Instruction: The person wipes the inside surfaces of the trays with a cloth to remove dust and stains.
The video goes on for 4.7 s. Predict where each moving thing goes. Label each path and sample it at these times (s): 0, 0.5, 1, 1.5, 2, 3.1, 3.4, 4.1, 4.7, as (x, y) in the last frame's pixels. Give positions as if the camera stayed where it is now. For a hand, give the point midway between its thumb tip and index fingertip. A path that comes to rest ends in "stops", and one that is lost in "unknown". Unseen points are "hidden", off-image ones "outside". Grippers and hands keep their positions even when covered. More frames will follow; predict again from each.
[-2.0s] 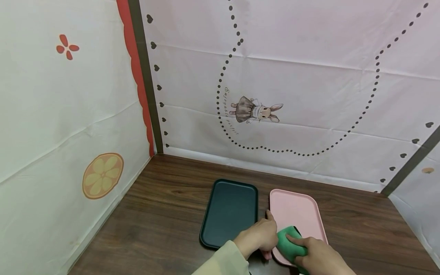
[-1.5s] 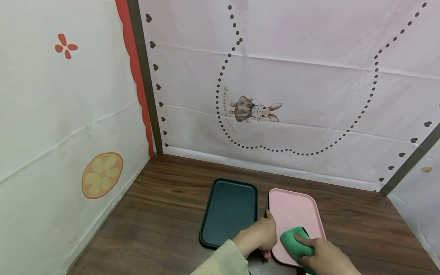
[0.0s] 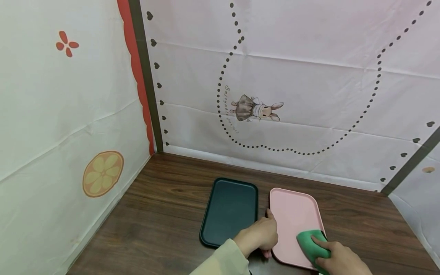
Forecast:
green cleaning cloth: (313, 247) (311, 245) (310, 241) (309, 236) (308, 230) (305, 216) (304, 212) (302, 205) (299, 203)
right hand: (304, 248) (301, 245) (299, 239) (298, 234) (297, 227) (294, 213) (293, 210) (291, 204) (287, 201)

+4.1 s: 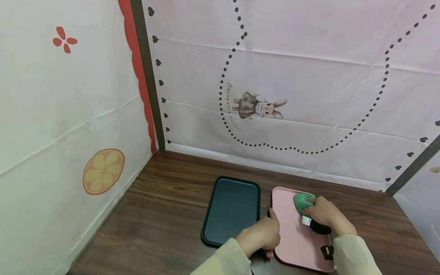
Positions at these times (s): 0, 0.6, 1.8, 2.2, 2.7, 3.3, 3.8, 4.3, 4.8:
green cleaning cloth: (305, 205) (302, 203) (285, 200) (284, 202) (284, 204) (285, 209) (286, 214) (286, 219) (288, 225)
right hand: (294, 204) (290, 200) (273, 198) (273, 201) (273, 204) (273, 208) (274, 214) (274, 218) (275, 224)

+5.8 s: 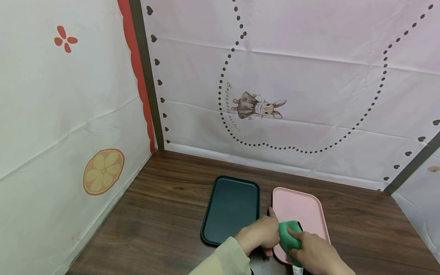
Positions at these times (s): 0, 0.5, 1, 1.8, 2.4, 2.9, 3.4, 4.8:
green cleaning cloth: (291, 238) (292, 242) (294, 243) (303, 245) (313, 247) (315, 248) (314, 244) (311, 230)
right hand: (277, 238) (279, 244) (283, 247) (294, 249) (305, 252) (308, 251) (304, 245) (300, 228)

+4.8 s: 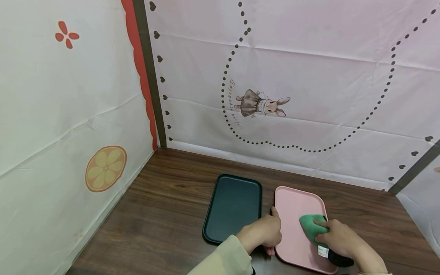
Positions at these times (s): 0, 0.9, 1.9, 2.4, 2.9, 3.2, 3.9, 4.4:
green cleaning cloth: (314, 230) (312, 221) (311, 213) (309, 208) (308, 205) (307, 204) (299, 201) (292, 199)
right hand: (302, 228) (301, 218) (300, 210) (299, 206) (297, 203) (295, 202) (288, 199) (281, 198)

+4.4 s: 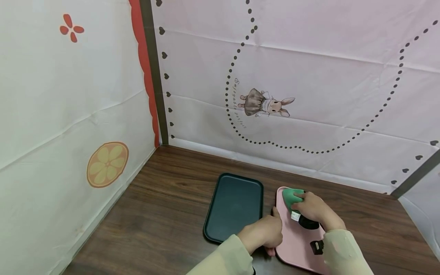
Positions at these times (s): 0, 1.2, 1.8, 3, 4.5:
green cleaning cloth: (294, 200) (290, 207) (290, 213) (292, 227) (297, 238)
right hand: (283, 198) (278, 205) (279, 211) (280, 227) (285, 238)

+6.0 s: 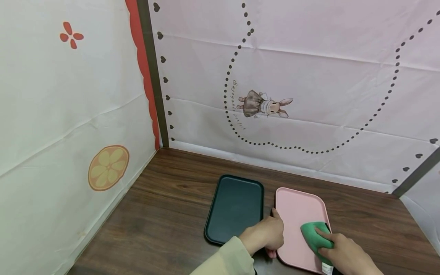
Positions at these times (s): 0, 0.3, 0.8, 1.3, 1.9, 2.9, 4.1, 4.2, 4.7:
green cleaning cloth: (317, 240) (317, 239) (316, 239) (316, 239) (326, 232) (344, 220) stops
right hand: (305, 238) (305, 238) (305, 237) (305, 237) (312, 224) (331, 209) stops

